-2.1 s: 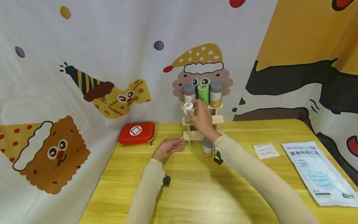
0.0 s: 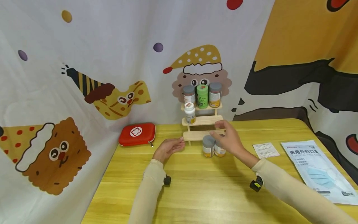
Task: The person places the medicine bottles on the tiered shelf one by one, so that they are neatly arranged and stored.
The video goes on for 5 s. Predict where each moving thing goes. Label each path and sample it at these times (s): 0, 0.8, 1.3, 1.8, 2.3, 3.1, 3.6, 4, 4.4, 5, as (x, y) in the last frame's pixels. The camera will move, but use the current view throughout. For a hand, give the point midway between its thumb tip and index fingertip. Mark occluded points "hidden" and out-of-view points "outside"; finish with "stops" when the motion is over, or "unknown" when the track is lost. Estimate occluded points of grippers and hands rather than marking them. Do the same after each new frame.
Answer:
gray-capped bottle with orange and white label: (220, 149) (220, 146) (220, 145) (220, 145) (219, 145) (221, 144) (224, 136) (224, 128) (218, 122) (211, 117)
right hand: (214, 128) (220, 138) (220, 139) (220, 140) (220, 139) (221, 138) (225, 130) (224, 123) (218, 117) (210, 111)

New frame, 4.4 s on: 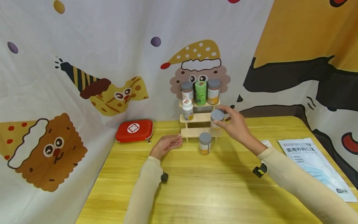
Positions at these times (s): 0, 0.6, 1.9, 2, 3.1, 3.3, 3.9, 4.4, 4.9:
gray-capped bottle with orange and white label: (216, 119) (209, 114) (202, 110) stops
right hand: (217, 114) (208, 109) (202, 103) (204, 102) (203, 102) (203, 102) (207, 105) (209, 114) (208, 127)

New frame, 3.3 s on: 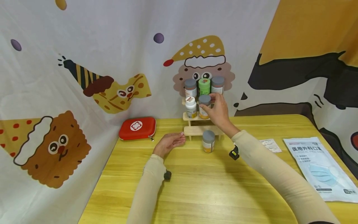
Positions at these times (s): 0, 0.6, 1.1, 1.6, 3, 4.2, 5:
gray-capped bottle with yellow and white label: (208, 141) (208, 141) (208, 141) (208, 141) (208, 142) (217, 126) (221, 113)
right hand: (206, 100) (210, 103) (212, 112) (211, 126) (209, 138) (221, 119) (225, 106)

